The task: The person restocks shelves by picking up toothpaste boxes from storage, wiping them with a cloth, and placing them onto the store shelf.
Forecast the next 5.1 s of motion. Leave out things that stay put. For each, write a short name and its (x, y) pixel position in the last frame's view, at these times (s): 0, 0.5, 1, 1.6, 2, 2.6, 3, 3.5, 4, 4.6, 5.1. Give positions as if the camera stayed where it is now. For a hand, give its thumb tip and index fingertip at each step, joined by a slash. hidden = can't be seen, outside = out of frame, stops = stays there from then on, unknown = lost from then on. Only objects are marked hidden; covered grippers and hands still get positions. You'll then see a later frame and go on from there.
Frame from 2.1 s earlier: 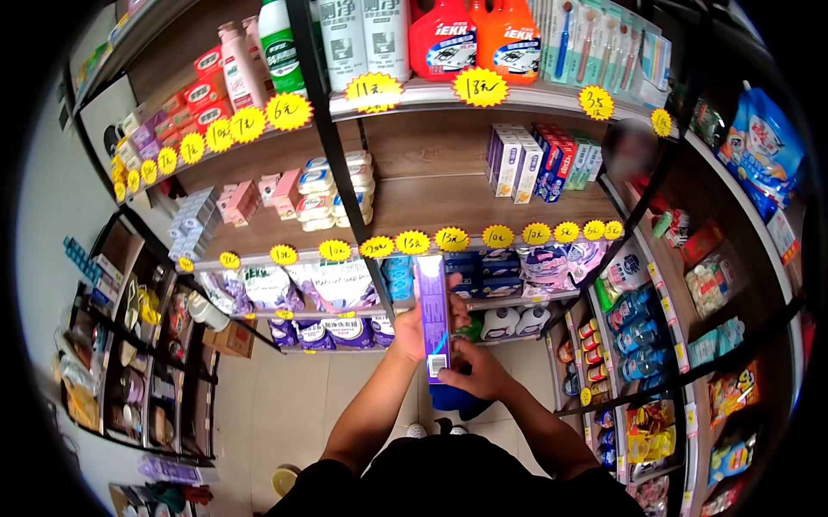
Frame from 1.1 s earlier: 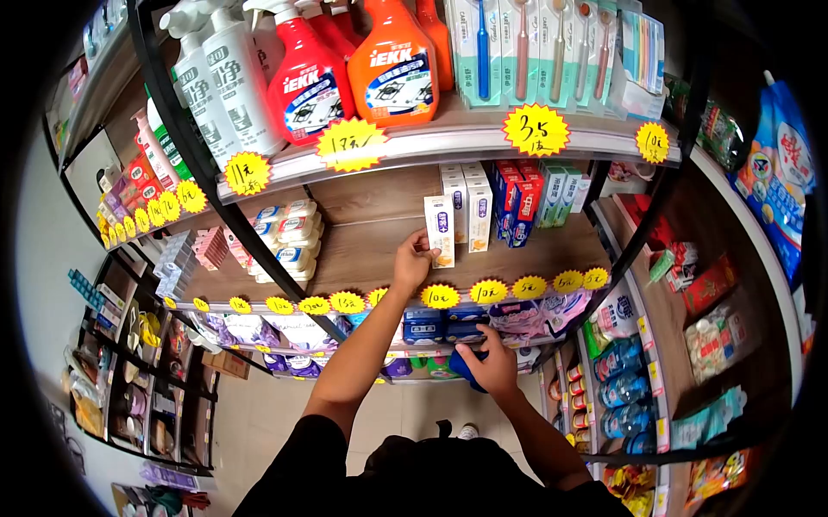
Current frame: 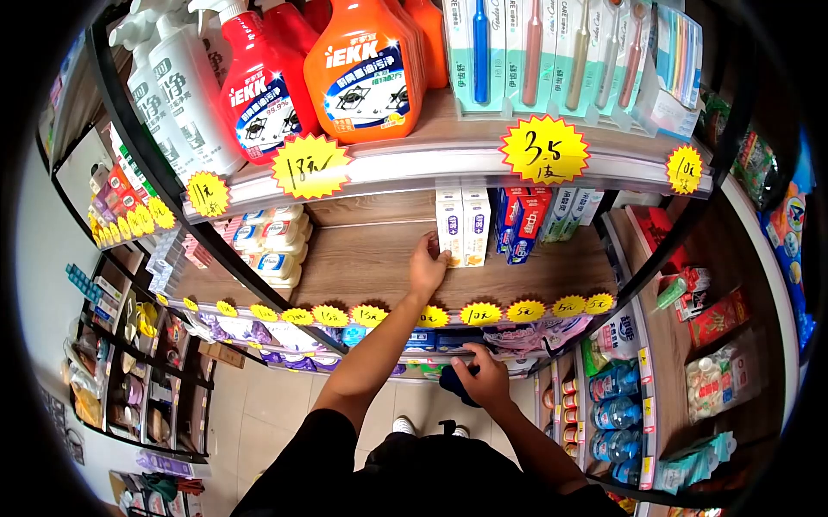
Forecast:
blue cloth: (457, 383) (458, 382) (470, 390) (471, 366) (474, 338) (469, 338) (464, 339) (513, 367) (532, 372) (600, 315) (602, 313)
yellow starburst 10 yuan price tag: (431, 317) (431, 317) (431, 317) (428, 319) (422, 317) (422, 317) (410, 315) stops
left hand: (447, 250)/(435, 234) (452, 254)/(437, 232) (424, 303)/(422, 289) (410, 315)/(427, 304) (402, 314)/(420, 303) (420, 309)/(427, 297) (454, 309)/(458, 302) (476, 312)/(479, 295) (521, 361)/(522, 343) (562, 307)/(574, 291) (566, 302)/(576, 292)
right hand: (453, 362)/(467, 348) (456, 361)/(467, 350) (473, 364)/(479, 358) (475, 339)/(482, 330) (484, 314)/(483, 301) (473, 309)/(476, 304) (468, 309)/(474, 304) (521, 337)/(527, 338) (549, 343)/(550, 344) (608, 300)/(604, 291) (611, 297)/(604, 290)

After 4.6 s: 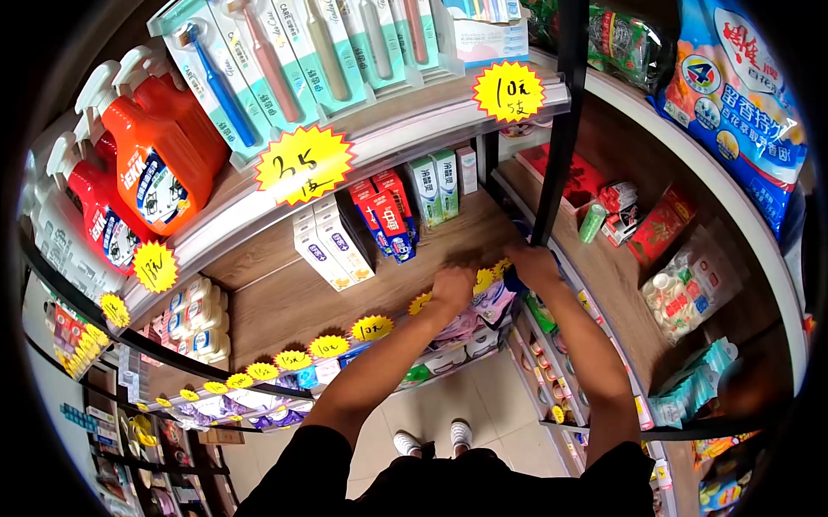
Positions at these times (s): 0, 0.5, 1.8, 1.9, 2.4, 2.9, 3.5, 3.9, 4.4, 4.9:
blue cloth: (514, 278) (515, 275) (341, 430) (323, 447) (256, 506) (207, 514) (155, 482) (136, 459) (107, 422) (94, 407)
left hand: (465, 286)/(473, 266) (467, 280)/(474, 266) (320, 426)/(316, 420) (309, 438)/(317, 433) (242, 495)/(245, 494) outside (158, 498)/(163, 498) (133, 471)/(134, 469) (110, 434)/(110, 432) (106, 423)/(105, 423)
right hand: (516, 259)/(508, 252) (517, 256)/(508, 251) (337, 405)/(328, 404) (309, 430)/(304, 422) (248, 501)/(253, 493) (197, 504)/(204, 509) (147, 468)/(151, 478) (131, 449)/(133, 455) (103, 423)/(105, 416) (96, 419)/(95, 403)

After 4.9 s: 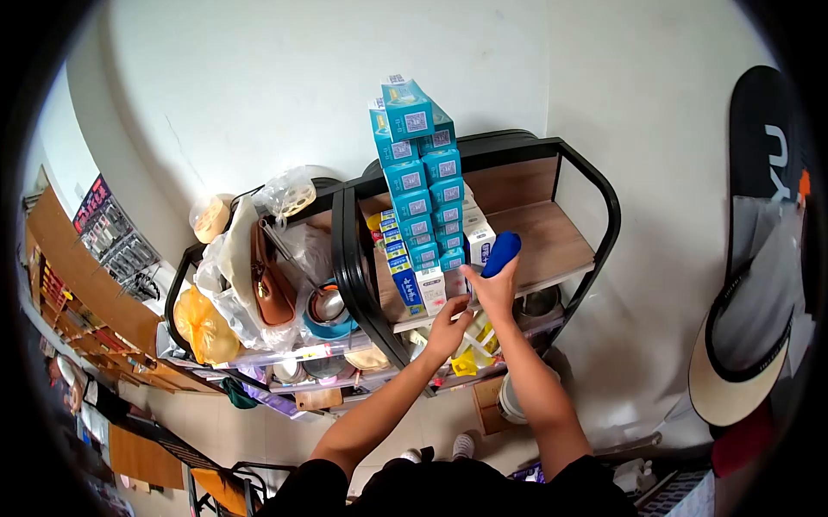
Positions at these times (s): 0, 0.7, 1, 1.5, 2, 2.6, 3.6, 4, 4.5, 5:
blue cloth: (501, 253) (519, 262) (529, 300) (516, 357) (457, 471) outside hidden hidden hidden hidden
purple and white toothpaste box with green leaf: (480, 249) (497, 255) (498, 299) (474, 362) (437, 466) outside hidden hidden hidden hidden
left hand: (471, 312)/(468, 298) (487, 304)/(476, 278) (501, 325)/(485, 280) (467, 384)/(469, 338) (413, 480)/(444, 453) outside unknown
right hand: (465, 268)/(511, 248) (487, 272)/(526, 254) (491, 316)/(535, 284) (514, 365)/(517, 346) (446, 476)/(464, 463) outside unknown

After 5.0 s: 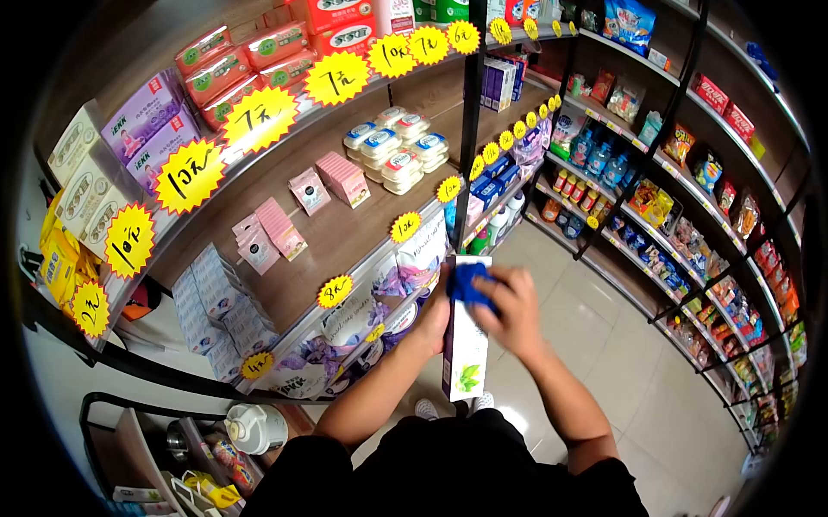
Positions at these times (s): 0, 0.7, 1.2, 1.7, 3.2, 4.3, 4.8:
blue cloth: (474, 286) (573, 244) (613, 328) (619, 189) (623, 151) (639, 201) (641, 186)
purple and white toothpaste box with green leaf: (467, 330) (562, 300) (587, 272) (603, 241) (633, 200) (596, 194) (597, 188)
left hand: (441, 263)/(479, 271) (540, 249)/(558, 246) (566, 230)/(585, 229) (588, 201)/(589, 201) (624, 176)/(621, 178) (577, 176)/(581, 169) (584, 172)/(586, 165)
right hand: (475, 307)/(478, 282) (580, 258)/(582, 238) (613, 339)/(618, 322) (619, 195)/(619, 189) (627, 158)/(624, 149) (638, 214)/(645, 200) (639, 198)/(646, 182)

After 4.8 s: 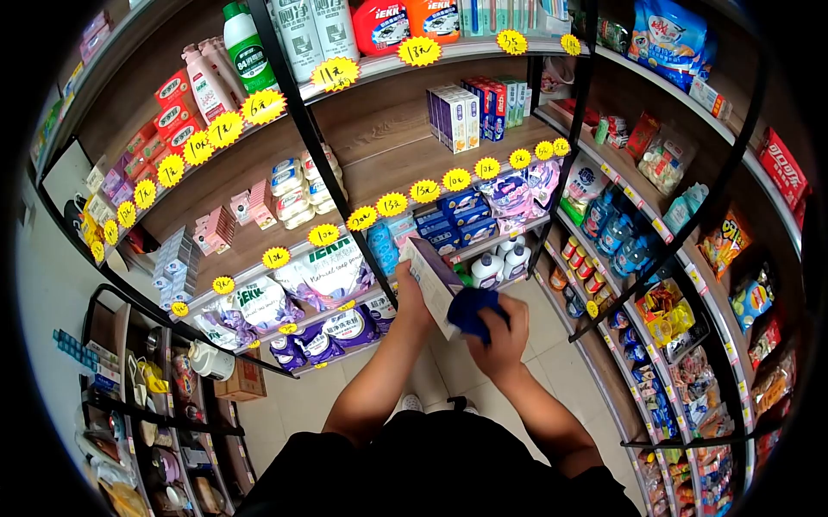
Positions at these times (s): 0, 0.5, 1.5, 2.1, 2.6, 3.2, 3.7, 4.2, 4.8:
blue cloth: (475, 311) (478, 301) (461, 260) (448, 180) (480, 174) (469, 174) (463, 174) (465, 175) (472, 192)
purple and white toothpaste box with green leaf: (436, 286) (467, 319) (445, 220) (425, 148) (423, 125) (427, 131) (430, 130) (430, 129) (425, 119)
left hand: (411, 260)/(435, 249) (451, 276)/(482, 274) (439, 195)/(450, 185) (434, 163)/(419, 151) (427, 131)/(416, 125) (421, 122)/(414, 118) (422, 122)/(415, 120) (423, 122)/(414, 120) (430, 147)/(424, 146)
right hand: (468, 329)/(478, 309) (479, 321)/(488, 296) (442, 261)/(433, 245) (439, 186)/(452, 167) (475, 176)/(476, 167) (462, 176)/(463, 168) (457, 176)/(458, 169) (460, 177)/(460, 170) (467, 181)/(464, 183)

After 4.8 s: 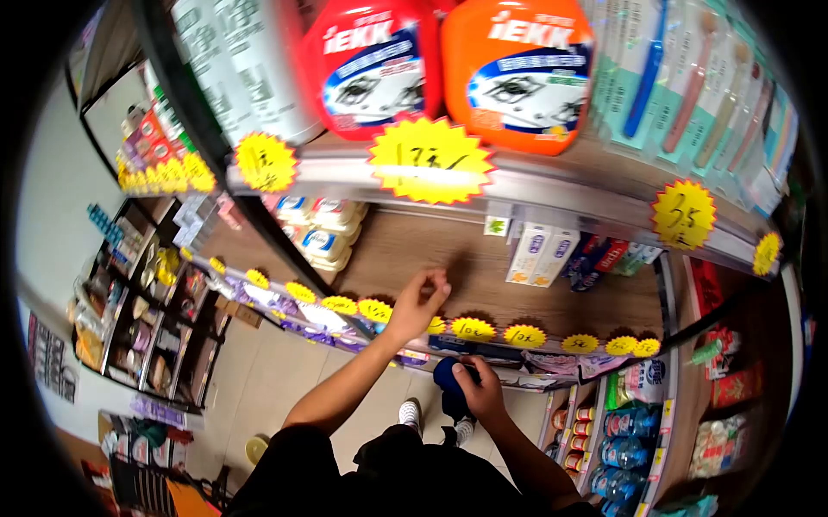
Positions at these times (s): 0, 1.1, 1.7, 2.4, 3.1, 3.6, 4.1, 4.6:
blue cloth: (453, 384) (199, 427) (155, 343) (139, 285) (131, 227) (130, 224) stops
left hand: (446, 288)/(443, 278) (190, 423)/(192, 417) (150, 344)/(151, 341) (125, 268)/(125, 267) (130, 231)/(130, 230) (132, 234)/(130, 233) (133, 234)/(131, 235) (128, 238)/(124, 229)
right hand: (457, 368)/(460, 360) (193, 422)/(194, 413) (150, 337)/(153, 334) (137, 281)/(140, 277) (126, 224)/(127, 214) (127, 225)/(123, 215) (128, 225)/(126, 220) (123, 232)/(121, 227)

